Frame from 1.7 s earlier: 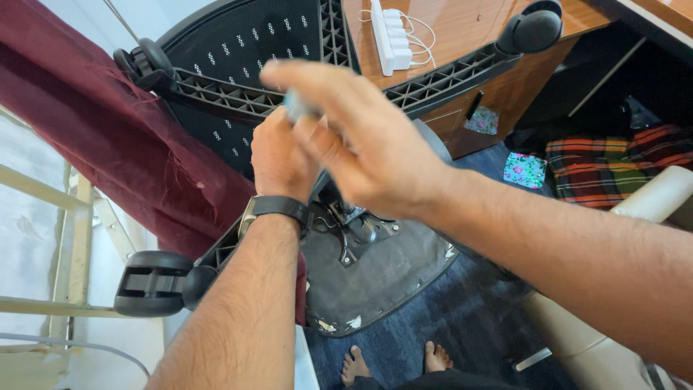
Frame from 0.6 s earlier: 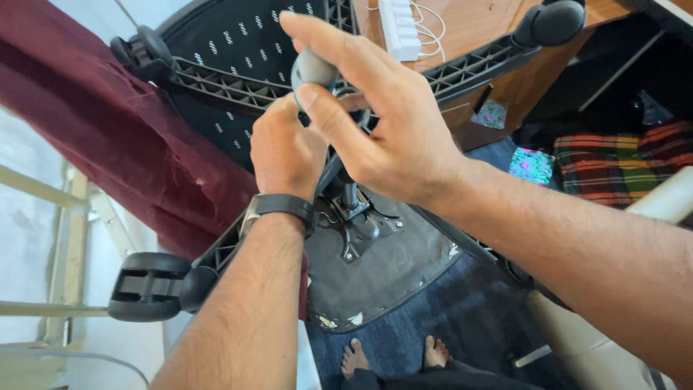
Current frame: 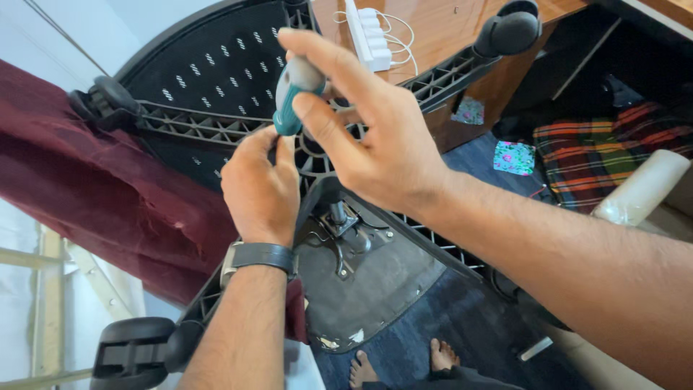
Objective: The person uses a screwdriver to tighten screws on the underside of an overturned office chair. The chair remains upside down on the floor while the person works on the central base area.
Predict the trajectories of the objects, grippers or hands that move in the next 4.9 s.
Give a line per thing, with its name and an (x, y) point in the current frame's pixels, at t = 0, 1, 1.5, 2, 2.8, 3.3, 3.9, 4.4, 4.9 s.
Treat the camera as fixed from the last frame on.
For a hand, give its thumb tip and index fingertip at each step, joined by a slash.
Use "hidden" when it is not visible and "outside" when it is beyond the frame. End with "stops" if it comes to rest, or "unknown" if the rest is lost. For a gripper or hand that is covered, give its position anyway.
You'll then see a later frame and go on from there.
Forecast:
teal and grey screwdriver: (291, 104) (286, 113) (315, 96) (312, 104) (304, 111) (314, 102) (318, 105) (314, 115) (281, 183)
left hand: (285, 135)/(279, 126) (289, 136)/(279, 126) (290, 135)/(284, 125) (288, 137)/(285, 128) (287, 140)/(282, 130) (291, 135)/(283, 130) (290, 135)/(285, 128) (291, 141)/(288, 131) (295, 148)/(295, 139)
right hand: (309, 105)/(298, 39) (307, 120)/(299, 55) (332, 86)/(346, 42) (325, 100)/(333, 54) (327, 116)/(324, 64) (328, 97)/(335, 38) (340, 99)/(344, 55) (328, 123)/(331, 74) (291, 209)/(273, 168)

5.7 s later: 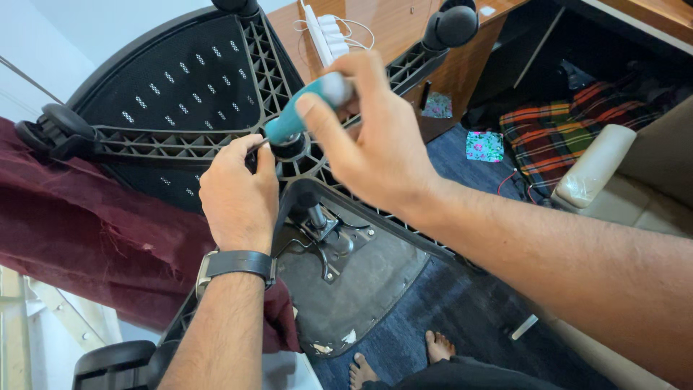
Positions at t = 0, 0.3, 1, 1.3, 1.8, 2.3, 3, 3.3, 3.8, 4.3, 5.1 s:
teal and grey screwdriver: (295, 116) (264, 140) (219, 109) (223, 112) (220, 110) (228, 90) (230, 104) (241, 99) (219, 104) (239, 107) (264, 120)
left hand: (263, 144)/(256, 137) (266, 157)/(260, 143) (252, 141)/(248, 137) (255, 139)/(255, 141) (254, 140)/(250, 137) (248, 137)/(250, 150) (249, 138)/(248, 147) (251, 138)/(248, 138) (242, 132)/(238, 124) (267, 141)/(267, 150) (273, 149)/(265, 150)
right hand: (303, 105)/(328, 71) (276, 166)/(256, 104) (235, 137)/(193, 75) (236, 139)/(195, 87) (219, 140)/(203, 67) (218, 112)/(210, 56) (223, 88)/(219, 61) (214, 71)/(230, 48) (195, 74)/(189, 72) (214, 109)/(204, 61) (243, 111)/(270, 71)

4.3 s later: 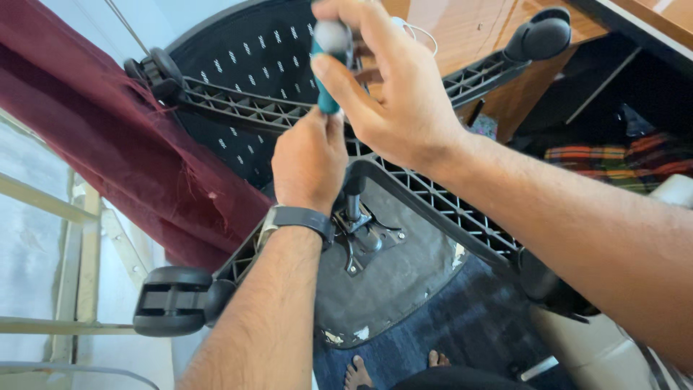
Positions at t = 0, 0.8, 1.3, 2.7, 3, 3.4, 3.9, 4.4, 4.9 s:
teal and grey screwdriver: (329, 70) (346, 90) (351, 58) (330, 113) (341, 107) (342, 109) (337, 105) (334, 108) (352, 122)
left hand: (338, 112)/(333, 122) (341, 121)/(332, 121) (334, 105)/(327, 89) (341, 121)/(337, 80) (348, 136)/(350, 123) (340, 127)/(339, 108) (341, 128)/(331, 122) (346, 125)/(338, 112) (348, 130)/(339, 115)
right hand: (320, 63)/(326, 15) (339, 73)/(373, 41) (348, 75)/(373, 17) (327, 141)/(334, 80) (321, 138)/(347, 82) (329, 129)/(351, 82) (334, 127)/(330, 68) (333, 132)/(328, 82) (332, 145)/(353, 90)

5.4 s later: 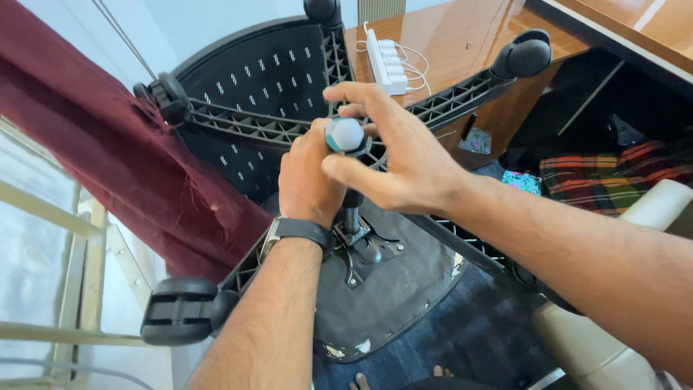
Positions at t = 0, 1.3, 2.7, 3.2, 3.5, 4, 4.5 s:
teal and grey screwdriver: (342, 134) (340, 135) (340, 130) (341, 110) (305, 120) (329, 114) (339, 115)
left hand: (344, 146)/(336, 130) (339, 151)/(328, 136) (337, 147)/(322, 137) (335, 144)/(327, 135) (322, 127)/(315, 114) (329, 128)/(324, 121) (344, 138)/(325, 135)
right hand: (335, 165)/(340, 100) (335, 169)/(344, 120) (382, 188)/(407, 142) (275, 154)/(269, 109) (252, 152)/(245, 119) (297, 143)/(305, 120) (319, 130)/(324, 112)

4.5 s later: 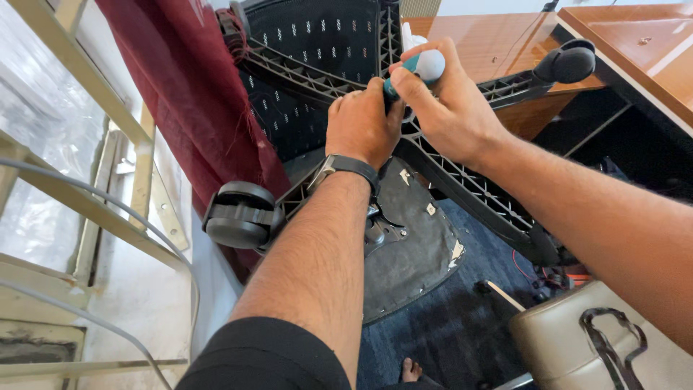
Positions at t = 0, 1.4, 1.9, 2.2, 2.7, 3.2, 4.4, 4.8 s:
teal and grey screwdriver: (409, 74) (380, 69) (387, 61) (392, 61) (387, 64) (382, 63) (395, 70) (462, 20)
left hand: (401, 102)/(382, 97) (386, 98)/(377, 93) (395, 94)/(371, 94) (391, 98)/(370, 98) (391, 90)/(369, 96) (391, 100)/(369, 99) (387, 106)/(377, 78) (395, 117)/(371, 84)
right hand: (400, 76)/(405, 62) (374, 51)/outside (384, 57)/(385, 23) (383, 62)/(399, 28) (386, 70)/(391, 35) (370, 67)/(398, 46) (379, 88)/(402, 47) (456, 15)/(472, 6)

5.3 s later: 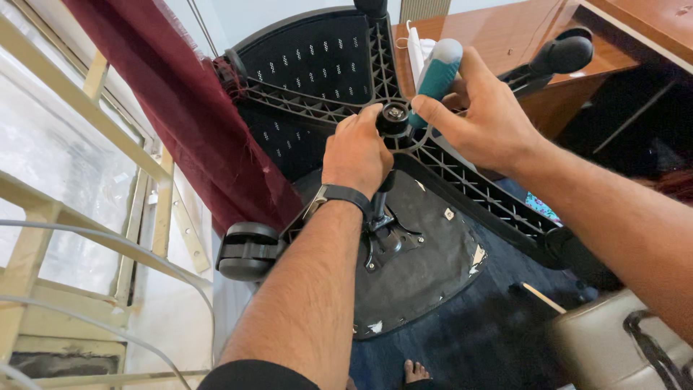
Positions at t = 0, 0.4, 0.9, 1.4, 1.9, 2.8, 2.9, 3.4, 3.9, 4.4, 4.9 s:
teal and grey screwdriver: (433, 87) (437, 102) (428, 107) (451, 87) (456, 108) (452, 86) (456, 86) (451, 90) (459, 76) (460, 87) (485, 53)
left hand: (374, 141)/(379, 113) (424, 153)/(405, 134) (425, 146)/(410, 141) (441, 135)/(427, 128) (433, 143)/(430, 136) (437, 135)/(424, 110) (438, 134)/(424, 106) (432, 131)/(423, 118) (432, 133)/(404, 92) (427, 125)/(400, 100) (418, 126)/(401, 112)
right hand: (419, 105)/(437, 69) (419, 116)/(429, 85) (420, 115)/(433, 89) (437, 93)/(463, 80) (440, 107)/(443, 83) (438, 84)/(450, 63) (443, 89)/(452, 65) (443, 102)/(458, 65) (453, 76)/(472, 44) (450, 83)/(486, 68) (468, 54)/(488, 46)

